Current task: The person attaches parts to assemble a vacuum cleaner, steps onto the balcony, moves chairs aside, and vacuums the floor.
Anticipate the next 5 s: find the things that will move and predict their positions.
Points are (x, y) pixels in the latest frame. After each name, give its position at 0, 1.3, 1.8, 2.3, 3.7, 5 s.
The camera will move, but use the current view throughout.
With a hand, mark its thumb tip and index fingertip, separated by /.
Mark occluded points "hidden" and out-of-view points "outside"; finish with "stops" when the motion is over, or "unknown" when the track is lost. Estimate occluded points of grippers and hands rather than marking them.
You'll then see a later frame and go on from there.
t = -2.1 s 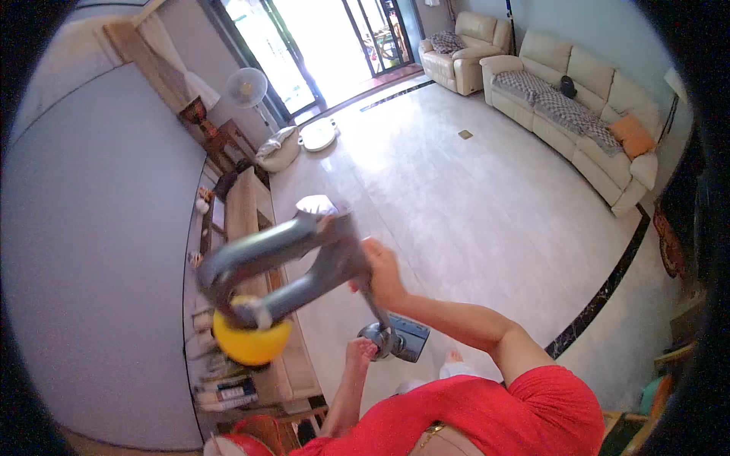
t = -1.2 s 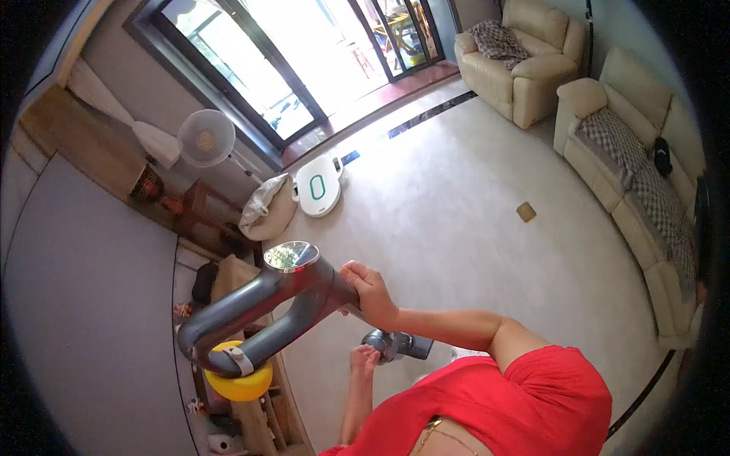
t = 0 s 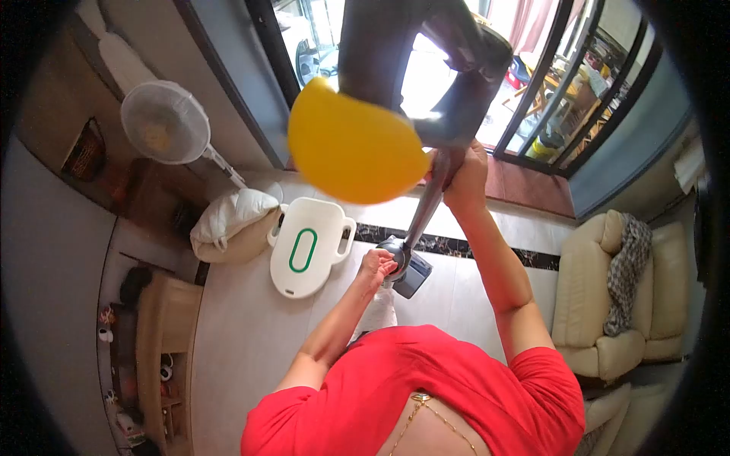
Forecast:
gray stick vacuum cleaner: (431, 196) (366, 57) (355, 49) (352, 49) (456, 57) (541, 122)
dark-framed sliding glass door: (328, 46) (328, 46) (328, 46) (365, 16) (353, 85) (353, 85)
left hand: (387, 252)/(387, 253) (382, 90)/(383, 92) (359, 55)/(347, 50) (360, 53)/(353, 52) (445, 85)/(441, 76) (533, 244)/(522, 245)
right hand: (454, 137)/(438, 135) (355, 23)/(353, 25) (390, 6)/(391, 10) outside (507, 30)/(490, 33) (566, 142)/(563, 149)

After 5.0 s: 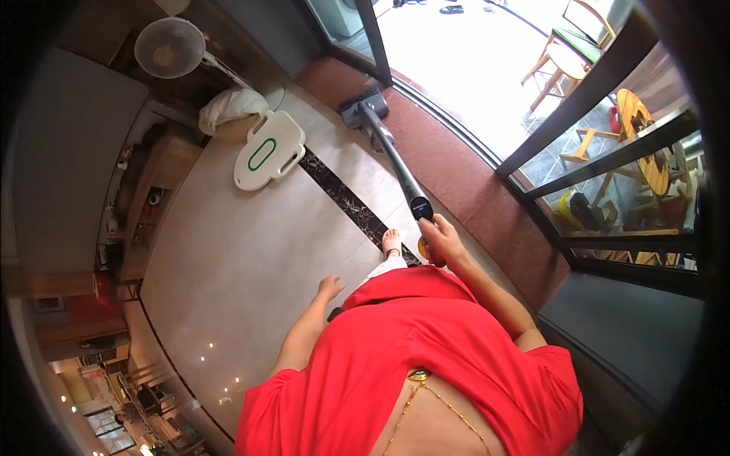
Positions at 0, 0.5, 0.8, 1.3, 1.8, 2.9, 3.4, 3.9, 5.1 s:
gray stick vacuum cleaner: (397, 163) (401, 167) (405, 167) (406, 160) (391, 120) (326, 47) (380, 71) (489, 153) (350, 67)
left hand: (345, 284)/(339, 275) (375, 264)/(370, 254) (360, 278)/(354, 269) (369, 267)/(364, 258) (364, 261)/(361, 252) (342, 183)/(339, 182) (366, 189)/(361, 187) (481, 172)/(484, 143) (385, 103)/(367, 81)
right hand: (422, 222)/(420, 226) (424, 238)/(426, 231) (428, 234)/(431, 230) (434, 236)/(438, 233) (429, 180)/(436, 179) (361, 68)/(363, 66) (438, 105)/(439, 100) (573, 236)/(573, 225) (405, 94)/(408, 90)

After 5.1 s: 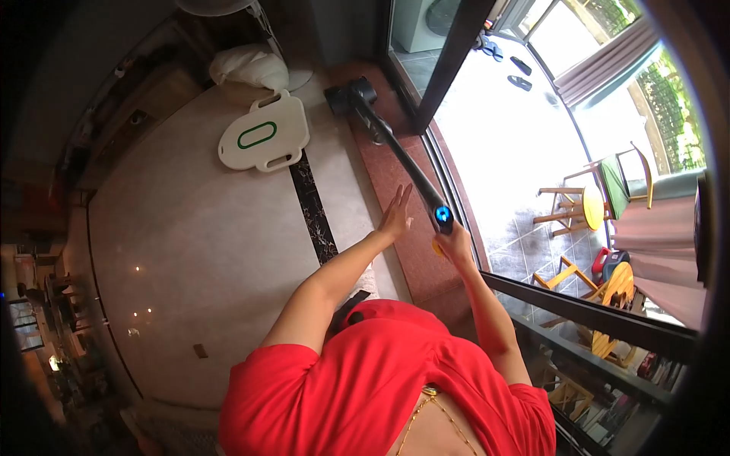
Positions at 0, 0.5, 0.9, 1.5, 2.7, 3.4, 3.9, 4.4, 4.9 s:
gray stick vacuum cleaner: (401, 155) (380, 115) (427, 214) (449, 368) (332, 81) (279, 27) (265, 4) outside (354, 35)
left hand: (413, 219)/(410, 185) (387, 182)/(379, 154) (432, 253)/(436, 224) (457, 405)/(463, 403) (343, 131)/(351, 136) (218, 72)/(221, 73) outside outside outside
right hand: (440, 233)/(446, 226) (408, 175)/(413, 170) (466, 302)/(474, 292) outside (334, 143)/(343, 142) (310, 64)/(302, 53) (281, 33)/(284, 24) (313, 30)/(317, 23) (361, 71)/(369, 64)

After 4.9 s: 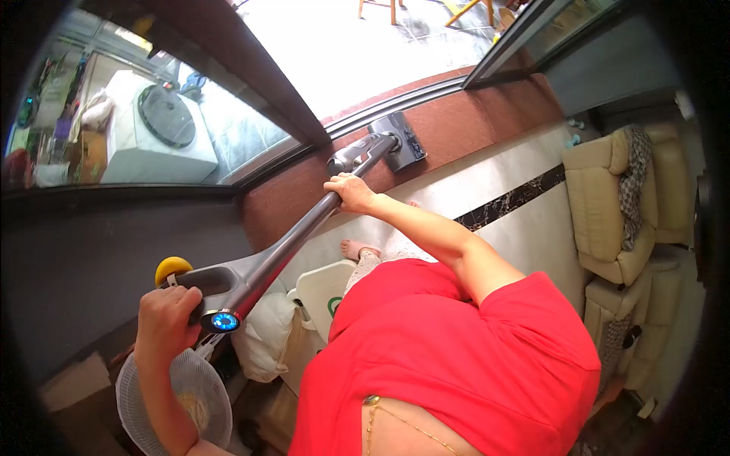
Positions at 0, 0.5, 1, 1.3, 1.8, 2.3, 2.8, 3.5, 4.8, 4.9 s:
gray stick vacuum cleaner: (322, 210) (435, 142) (498, 125) (546, 108) (569, 96) (568, 98) (535, 92) (461, 115) (566, 76) (564, 79)
left hand: (197, 315)/(191, 305) (337, 192)/(343, 174) (464, 146)/(461, 134) (531, 120)/(527, 110) (563, 101)/(558, 96) (567, 110)/(560, 103) (522, 99)/(516, 92) (416, 144)/(407, 130) (565, 78)/(560, 72) (561, 83)/(557, 77)
right hand: (338, 201)/(329, 190) (434, 147)/(430, 140) (495, 115)/(507, 119) (538, 103)/(547, 108) (564, 92)/(569, 98) (563, 91)/(562, 95) (529, 84)/(527, 94) (441, 115)/(439, 118) (561, 73)/(557, 76) (558, 75)/(556, 79)

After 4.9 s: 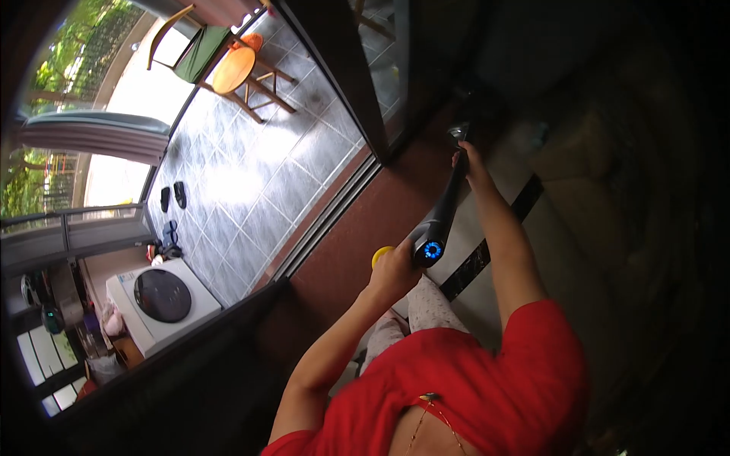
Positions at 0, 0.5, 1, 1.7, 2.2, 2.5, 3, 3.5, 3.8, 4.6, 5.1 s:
gray stick vacuum cleaner: (454, 182) (363, 314) (318, 423) (306, 389) (243, 309) (216, 263) (163, 236) (171, 214) (176, 208) (230, 113) (201, 186)
left hand: (414, 263)/(411, 247) (315, 409)/(308, 395) outside outside (234, 416)/(233, 409) (187, 332)/(191, 330) (187, 248)/(192, 247) (206, 214)/(210, 209) (215, 206)/(219, 192) (212, 271)/(211, 274) (226, 279)/(225, 281)
right hand: (460, 141)/(457, 150) (374, 265)/(374, 271) (320, 392)/(324, 391) (309, 340)/(312, 338) (262, 272)/(265, 269) (236, 238)/(243, 237) (202, 213)/(211, 218) (192, 213)/(201, 206) (202, 189)/(208, 181) (241, 9)/(233, 12) (224, 103)/(214, 105)

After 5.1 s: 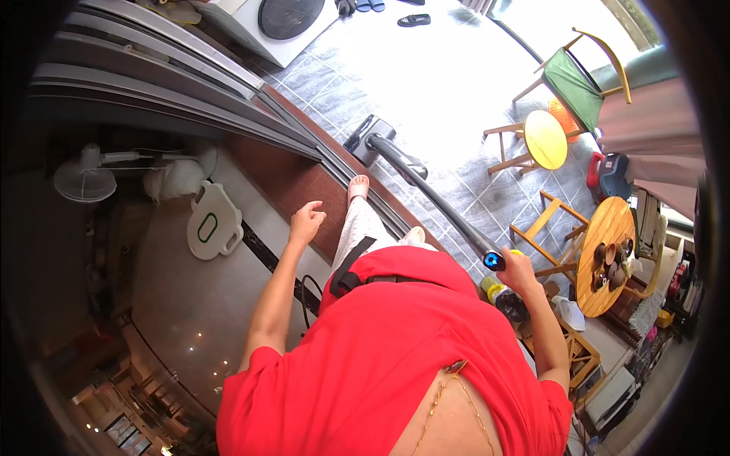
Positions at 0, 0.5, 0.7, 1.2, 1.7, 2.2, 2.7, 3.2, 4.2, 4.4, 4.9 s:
gray stick vacuum cleaner: (430, 194) (314, 100) (288, 84) (295, 86) (400, 163) (480, 249) (423, 172) (323, 65) (406, 119) (457, 169) (516, 246)
left hand: (325, 215)/(322, 204) (295, 185)/(295, 177) (286, 183)/(286, 176) (280, 218)/(279, 212) (311, 225)/(309, 217) (345, 232)/(344, 225) (332, 224)/(330, 217) (284, 228)/(283, 223) (306, 219)/(304, 214) (331, 231)/(329, 225) (327, 195)/(325, 187)
right hand: (500, 269)/(505, 257) (370, 145)/(370, 133) (332, 123)/(332, 113) (339, 126)/(341, 116) (476, 241)/(479, 228) (539, 348)/(546, 338) (487, 260)/(493, 252) (365, 98)/(370, 92) (473, 186)/(475, 174) (525, 254)/(530, 245) (564, 339)/(569, 336)

